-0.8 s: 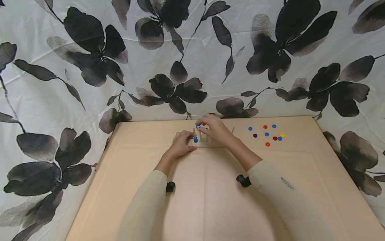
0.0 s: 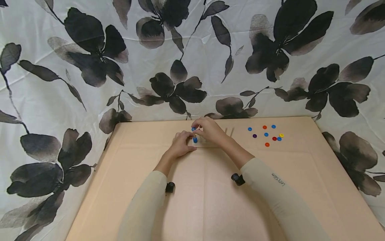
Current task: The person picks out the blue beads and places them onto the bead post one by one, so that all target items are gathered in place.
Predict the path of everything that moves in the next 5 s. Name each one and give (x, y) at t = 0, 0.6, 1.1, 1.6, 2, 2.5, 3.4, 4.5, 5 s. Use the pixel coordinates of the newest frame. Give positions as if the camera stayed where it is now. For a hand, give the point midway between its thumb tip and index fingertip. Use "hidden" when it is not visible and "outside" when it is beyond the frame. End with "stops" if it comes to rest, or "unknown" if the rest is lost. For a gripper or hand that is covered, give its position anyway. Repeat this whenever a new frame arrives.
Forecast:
blue bead: (266, 135) (266, 135) (266, 135) (266, 135) (266, 135) (266, 135) (266, 135) (267, 127) (269, 120)
right hand: (191, 130) (193, 128) (195, 127) (205, 123) (223, 123) (246, 128) (264, 126) (265, 130) (265, 123)

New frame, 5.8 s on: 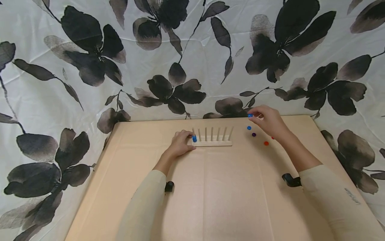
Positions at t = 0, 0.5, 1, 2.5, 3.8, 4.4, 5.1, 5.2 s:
blue bead: (250, 116) (229, 118) (209, 120) (194, 131) (195, 137) stops
right hand: (249, 117) (227, 119) (206, 121) (192, 133) (199, 128) (222, 119) (249, 118) (250, 119)

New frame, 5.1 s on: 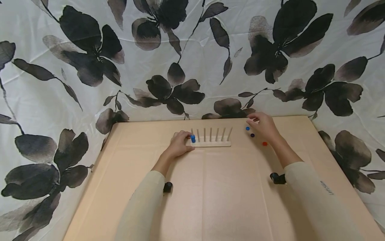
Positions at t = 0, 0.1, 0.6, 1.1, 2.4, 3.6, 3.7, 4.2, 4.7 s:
blue bead: (248, 129) (248, 129) (247, 128) (247, 129) (248, 129) (235, 115) (232, 116) (217, 120) (200, 126)
right hand: (248, 119) (248, 120) (245, 127) (245, 129) (247, 128) (233, 116) (230, 117) (214, 121) (198, 126)

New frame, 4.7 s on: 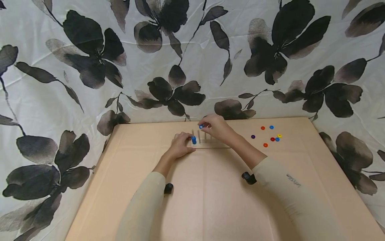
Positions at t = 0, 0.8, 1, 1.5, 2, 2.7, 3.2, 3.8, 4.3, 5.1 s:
blue bead: (201, 127) (192, 130) (193, 130) (193, 130) (194, 136) stops
right hand: (199, 127) (190, 131) (190, 131) (191, 131) (194, 128) (216, 125) (240, 125) (270, 127) (276, 134) (276, 138)

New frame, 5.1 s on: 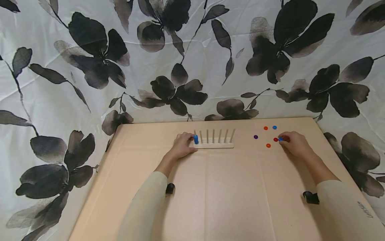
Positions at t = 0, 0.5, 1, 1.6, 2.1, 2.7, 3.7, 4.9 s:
blue bead: (280, 139) (281, 140) (281, 140) (282, 137) (274, 134) (258, 126) (227, 121) (198, 128)
right hand: (280, 140) (280, 142) (280, 142) (280, 138) (272, 135) (257, 127) (226, 121) (195, 128)

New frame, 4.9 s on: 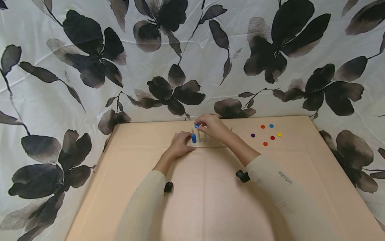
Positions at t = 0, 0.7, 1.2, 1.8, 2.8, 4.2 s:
blue bead: (197, 126) (192, 129) (193, 129) (193, 135) stops
right hand: (194, 126) (190, 130) (191, 130) (195, 128) (242, 126) (272, 129)

